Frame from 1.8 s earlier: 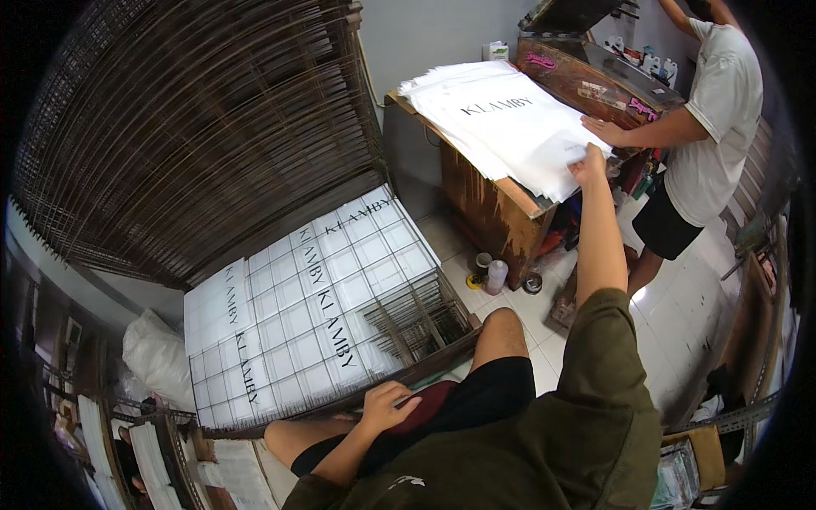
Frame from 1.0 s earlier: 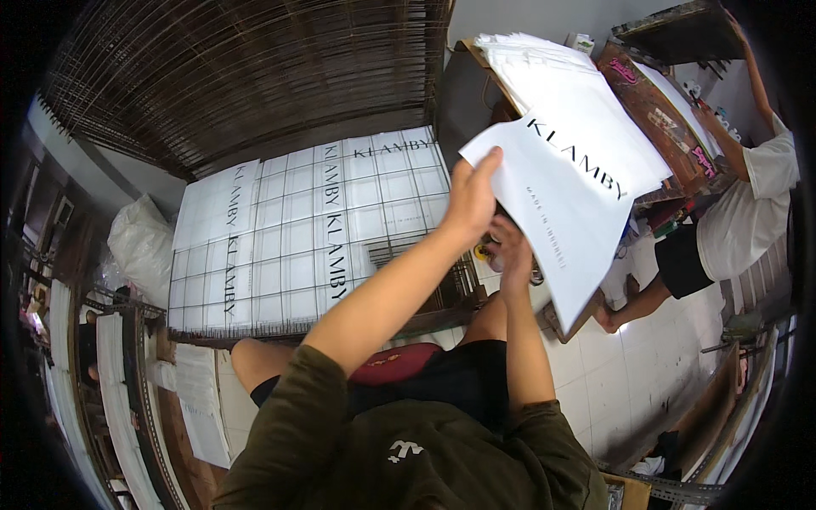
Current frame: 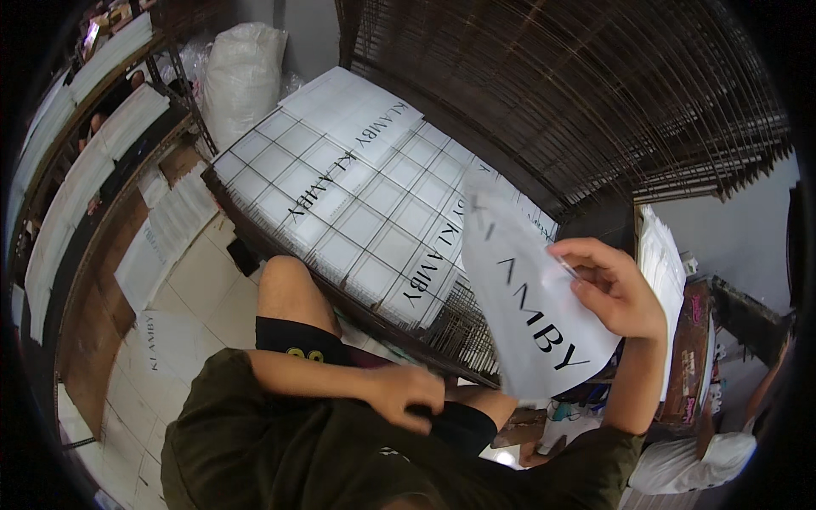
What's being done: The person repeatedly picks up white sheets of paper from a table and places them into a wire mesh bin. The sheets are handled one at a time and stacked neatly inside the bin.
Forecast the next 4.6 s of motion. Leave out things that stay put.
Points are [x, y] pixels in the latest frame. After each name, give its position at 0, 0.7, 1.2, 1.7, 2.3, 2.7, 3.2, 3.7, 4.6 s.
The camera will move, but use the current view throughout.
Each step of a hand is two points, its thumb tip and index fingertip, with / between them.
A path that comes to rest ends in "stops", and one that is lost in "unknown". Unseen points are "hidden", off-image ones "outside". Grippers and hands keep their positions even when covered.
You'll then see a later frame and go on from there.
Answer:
white KLAMBY printed sheet: [529, 293] [435, 155] [438, 169] [443, 168] stops
left hand: [426, 429]/[430, 410] [420, 410]/[429, 396] [416, 410]/[421, 394] [415, 411]/[412, 393] [413, 407]/[405, 387] [411, 412]/[404, 392] [413, 405]/[409, 388] [402, 395]/[400, 382] [457, 396]/[459, 383]
right hand: [582, 292]/[552, 253] [509, 210]/[514, 192] [501, 214]/[509, 200] [500, 215]/[507, 204] [500, 214]/[506, 204] [504, 214]/[508, 202] [420, 294]/[405, 280] [640, 387]/[642, 379] [652, 403]/[650, 393]

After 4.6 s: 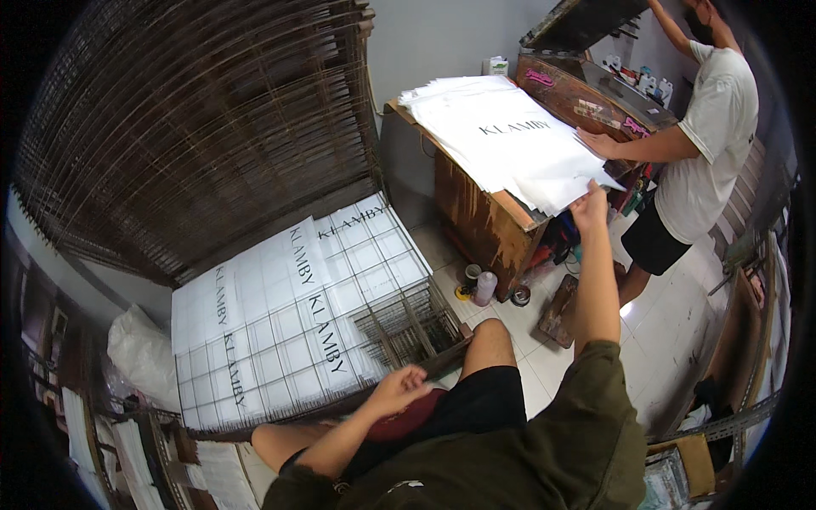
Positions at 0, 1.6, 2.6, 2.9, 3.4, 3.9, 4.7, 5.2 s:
white KLAMBY printed sheet: [529, 147] [168, 400] [205, 385] [206, 387] [214, 383] [218, 386] [216, 385] [211, 385]
left hand: [430, 389]/[424, 379] [416, 459]/[411, 446] [438, 410]/[440, 399] [441, 403]/[443, 392] [442, 403]/[445, 392] [442, 397]/[444, 386] [444, 400]/[448, 387] [430, 422]/[424, 413]
right hand: [592, 179]/[582, 176] [162, 338]/[155, 357] [228, 369]/[223, 346] [247, 378]/[241, 353] [263, 374]/[255, 351] [266, 373]/[261, 352] [264, 372]/[258, 350] [337, 312]/[329, 290]

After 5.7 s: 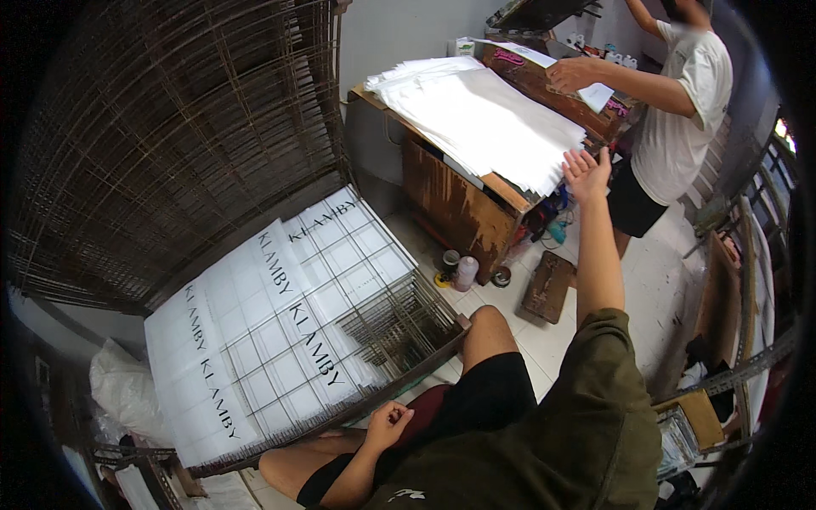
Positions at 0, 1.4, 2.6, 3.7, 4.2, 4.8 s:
white KLAMBY printed sheet: hidden [411, 283] [274, 368] [278, 373] [281, 369] [285, 366]
left hand: [411, 412]/[404, 413] [295, 239]/[313, 222] [208, 344]/[199, 346] [429, 431]/[419, 416] [426, 427]/[416, 413] [426, 423]/[418, 410]
right hand: [606, 148]/[581, 151] [463, 253]/[432, 252] [357, 333]/[353, 330] [354, 336]/[350, 324] [357, 334]/[352, 322] [388, 302]/[388, 282]

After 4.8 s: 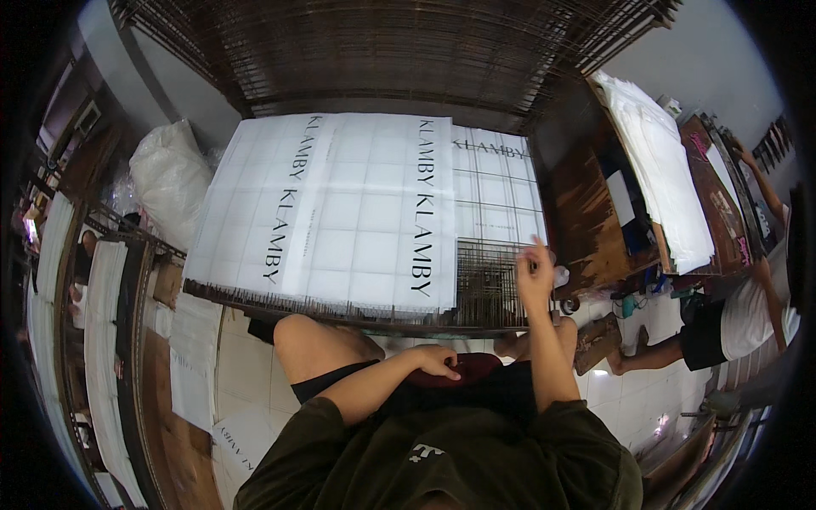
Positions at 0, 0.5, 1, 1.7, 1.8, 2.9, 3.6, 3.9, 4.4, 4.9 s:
white KLAMBY printed sheet: hidden hidden hidden hidden hidden [673, 229] [601, 178] [538, 142] [512, 158] [494, 184]
left hand: [459, 380]/[453, 364] [451, 369]/[439, 360] [444, 366]/[431, 358] [442, 370]/[430, 360] [441, 371]/[431, 361] [646, 249]/[641, 236] [563, 114]/[566, 125] [482, 83]/[488, 89] [454, 172]/[455, 177] [445, 215]/[439, 210]
right hand: [520, 257]/[530, 240] [635, 266]/[663, 253] [632, 267]/[659, 254] [706, 258]/[703, 254] [725, 264]/[711, 255] [674, 299]/[663, 287] [705, 227]/[695, 209] [624, 130]/[614, 127] [580, 193]/[573, 193] [542, 230]/[542, 232]

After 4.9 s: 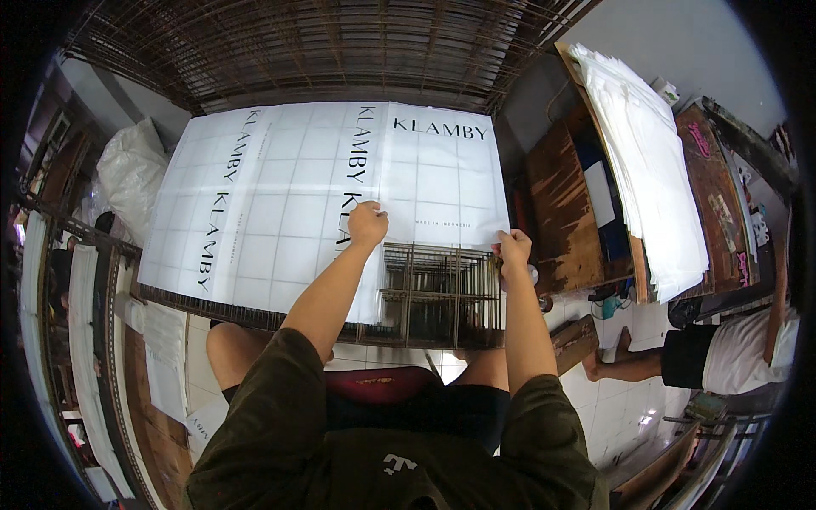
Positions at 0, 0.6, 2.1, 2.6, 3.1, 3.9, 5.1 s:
white KLAMBY printed sheet: [442, 178] [444, 177] [441, 158] stops
wire mesh rack shelf: hidden hidden outside [323, 99] [326, 204] [306, 216] [306, 216]
white KLAMBY printed sheet: hidden hidden hidden hidden hidden [675, 205] [344, 281]
left hand: [383, 214]/[378, 208] [384, 214]/[379, 205] [400, 392]/[398, 375] [400, 376]/[396, 360] [382, 381]/[381, 367] [400, 384]/[398, 369] [192, 189]/[247, 190]
right hand: [500, 231]/[501, 234] [500, 232]/[501, 231] outside [503, 168]/[535, 177] [420, 353]/[433, 346] [681, 277]/[677, 273] [497, 272]/[485, 250]

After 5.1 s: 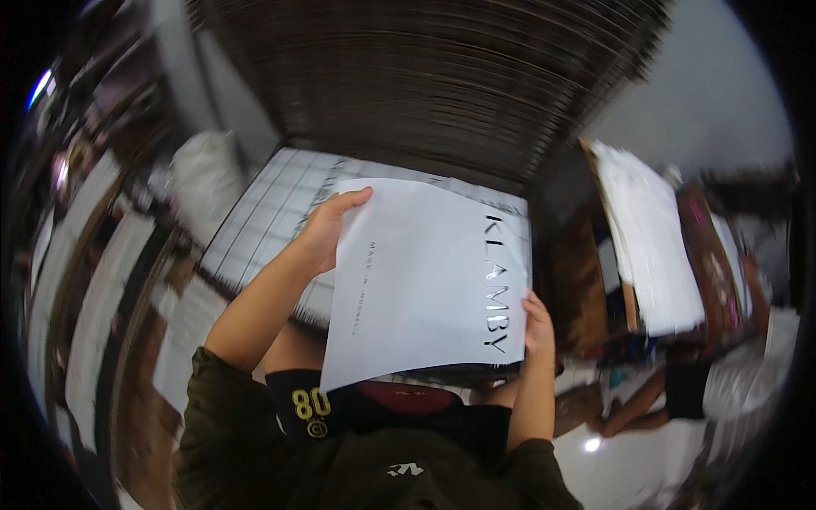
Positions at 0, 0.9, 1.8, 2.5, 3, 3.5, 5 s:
white KLAMBY printed sheet: [430, 280] [265, 197] [300, 180] stops
left hand: [365, 189]/[394, 203] [427, 393]/[433, 374] [426, 388]/[427, 385] [422, 389]/[427, 380] [431, 397]/[439, 383] [426, 396]/[433, 383] [416, 404]/[420, 391]
right hand: [523, 302]/[516, 287] [294, 97]/[278, 94] [351, 188]/[359, 176] [354, 186]/[361, 174] [353, 190]/[359, 179] [350, 192]/[357, 176] [711, 327]/[690, 318]

